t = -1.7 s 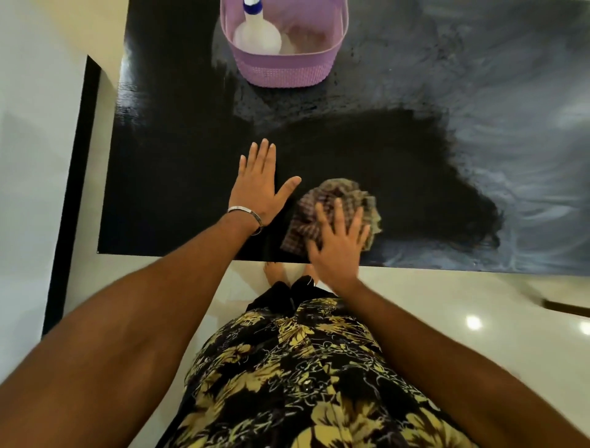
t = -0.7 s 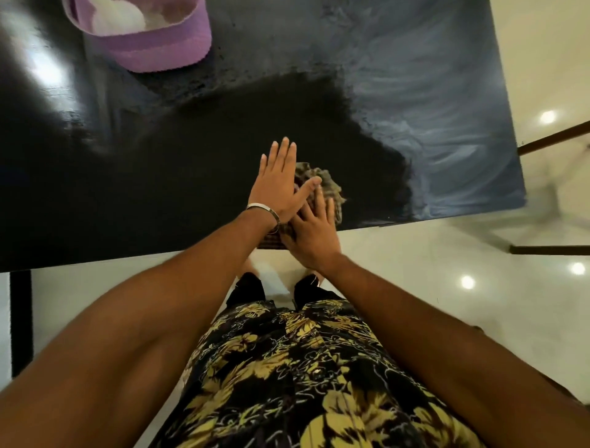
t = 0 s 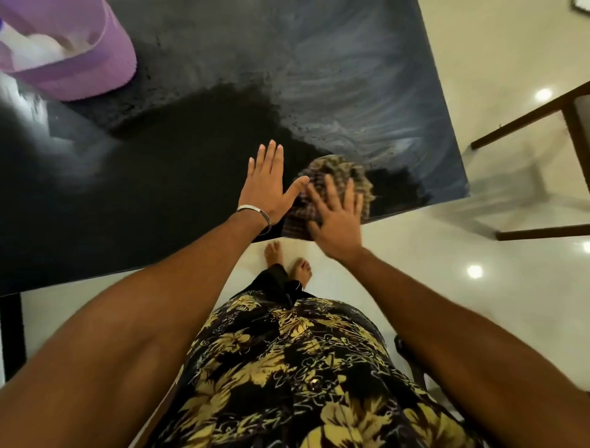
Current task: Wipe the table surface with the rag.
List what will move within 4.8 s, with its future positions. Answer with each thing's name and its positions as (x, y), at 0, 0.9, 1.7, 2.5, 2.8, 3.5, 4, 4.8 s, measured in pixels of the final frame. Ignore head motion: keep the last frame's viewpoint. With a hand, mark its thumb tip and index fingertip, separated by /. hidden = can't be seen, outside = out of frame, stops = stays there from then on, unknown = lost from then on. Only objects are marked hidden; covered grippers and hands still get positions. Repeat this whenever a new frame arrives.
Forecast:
checkered rag: (329, 192) (427, 137) (440, 176) (324, 149) (381, 106) (363, 154) (412, 90) outside
left hand: (304, 178)/(278, 147) (360, 115)/(331, 90) (429, 137)/(397, 112) (326, 112)/(291, 96) (324, 120)/(289, 104) (339, 115)/(305, 95) (382, 68)/(346, 49) outside
right hand: (309, 221)/(312, 186) (405, 153)/(420, 126) (432, 204)/(433, 173) (312, 184)/(298, 160) (379, 133)/(367, 101) (360, 179)/(348, 146) (402, 107)/(411, 80) outside

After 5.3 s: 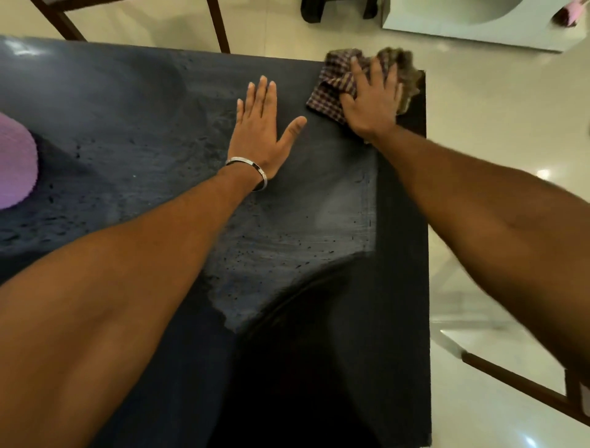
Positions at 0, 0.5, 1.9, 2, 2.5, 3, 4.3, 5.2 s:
checkered rag: (363, 86) (335, 133) (320, 300) (368, 266) (271, 257) (367, 223) (135, 340) (304, 75)
left hand: (301, 118)/(269, 83) (285, 138)/(251, 104) (287, 253)/(248, 203) (282, 259)/(239, 209) (251, 281)/(200, 234) (176, 301)/(128, 256) (128, 255)/(112, 201) (136, 115)/(107, 75)
right hand: (344, 96)/(357, 63) (323, 159)/(326, 118) (310, 328)/(304, 285) (353, 289)/(358, 248) (262, 291)/(245, 251) (348, 241)/(361, 204) (127, 368)/(107, 325) (285, 78)/(301, 52)

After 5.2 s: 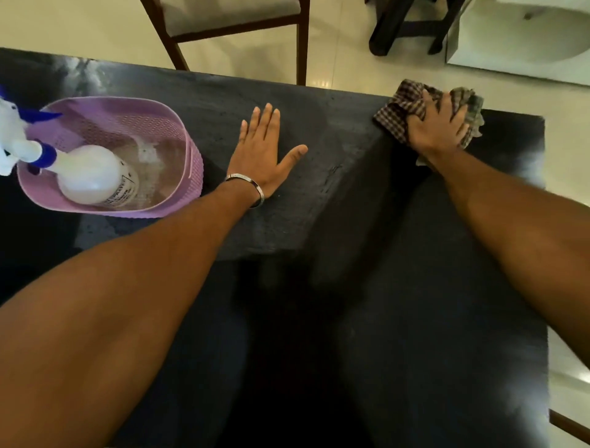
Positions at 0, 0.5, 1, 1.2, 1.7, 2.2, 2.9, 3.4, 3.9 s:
checkered rag: (429, 115) (295, 100) (508, 136) (482, 138) (246, 249) (398, 196) (353, 233) (192, 343) (392, 262)
left hand: (301, 146)/(274, 110) (292, 140)/(262, 107) (315, 156)/(284, 123) (310, 163)/(279, 129) (283, 178)/(249, 140) (266, 228)/(234, 186) (233, 268)/(202, 224) (219, 315)/(186, 273) (161, 320)/(128, 276)
right hand: (412, 117)/(427, 94) (283, 133)/(280, 99) (496, 149)/(513, 123) (462, 146)/(479, 120) (237, 258)/(230, 228) (378, 212)/(397, 181) (339, 255)/(350, 218) (182, 373)/(179, 329) (371, 273)/(395, 246)

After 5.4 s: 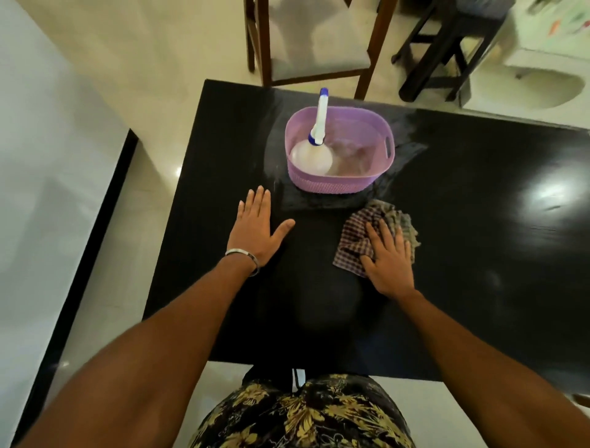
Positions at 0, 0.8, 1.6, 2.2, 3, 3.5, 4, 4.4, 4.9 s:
checkered rag: (374, 237) (359, 234) (314, 250) (396, 226) (346, 267) (350, 281) stops
purple plastic basket with spray bottle: (338, 150) (338, 150) (338, 150) (338, 150) (338, 150) (336, 150) (363, 146) (450, 165) (538, 223)
left hand: (290, 220)/(265, 190) (340, 212)/(309, 187) (328, 218)/(297, 193) (313, 225)/(282, 200) (300, 198)/(273, 184) (298, 153)/(298, 160) (320, 156)/(318, 158) (405, 164)/(400, 167) (496, 211)/(487, 209)
right hand: (363, 256)/(370, 226) (362, 251)/(357, 220) (315, 274)/(305, 241) (380, 241)/(390, 218) (342, 284)/(336, 248) (378, 161)/(372, 156) (405, 173)/(396, 161) (488, 198)/(485, 188) (579, 267)/(571, 257)

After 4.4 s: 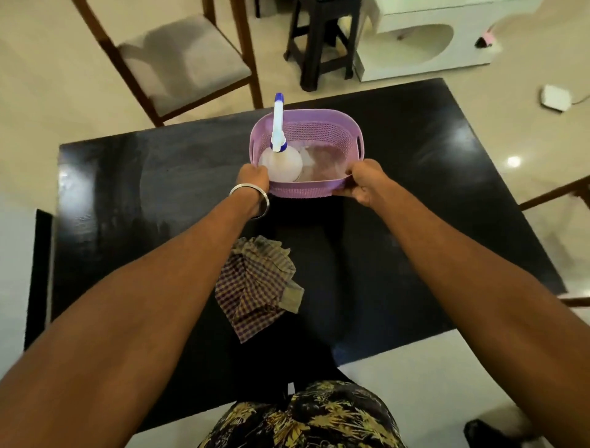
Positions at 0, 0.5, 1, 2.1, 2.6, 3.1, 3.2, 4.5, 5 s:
checkered rag: (257, 285) (257, 285) (257, 285) (260, 277) (269, 207) (196, 246) (215, 216) (148, 187) (332, 124)
purple plastic basket with spray bottle: (307, 153) (406, 177) (423, 185) (400, 189) stops
left hand: (261, 168)/(263, 170) (360, 182)/(357, 181) (379, 184)/(376, 185) (195, 223)/(170, 206) (136, 242)/(107, 228) (150, 220)/(123, 208) (159, 214)/(132, 202) (119, 180)/(93, 168) (159, 154)/(138, 139)
right hand: (344, 174)/(337, 166) (444, 207)/(438, 199) (459, 211)/(454, 206) (219, 307)/(218, 272) (239, 218)/(241, 191) (165, 263)/(154, 242) (193, 229)/(184, 208) (126, 202)/(120, 185) (306, 117)/(322, 109)

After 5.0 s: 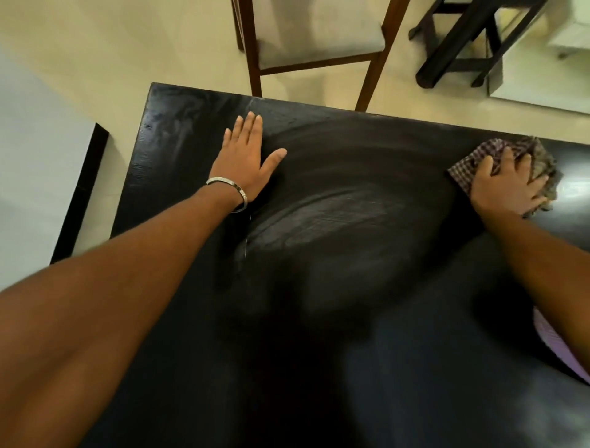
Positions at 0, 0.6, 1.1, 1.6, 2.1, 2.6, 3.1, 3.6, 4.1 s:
checkered rag: (504, 174) (274, 129) (505, 154) (299, 209) (457, 201) (207, 305) (431, 237) (350, 203) (196, 139)
left hand: (280, 148)/(256, 115) (247, 144)/(233, 112) (339, 144)/(333, 113) (303, 162)/(290, 130) (255, 184)/(237, 151) (210, 207)/(192, 173) (252, 220)/(238, 185) (201, 197)/(184, 163) (140, 181)/(117, 150)
right hand: (486, 160)/(507, 153) (247, 145)/(249, 116) (484, 145)/(505, 132) (267, 226)/(273, 188) (432, 199)/(449, 176) (171, 328)/(168, 292) (407, 244)/(419, 215) (323, 206)/(338, 177) (171, 157)/(172, 125)

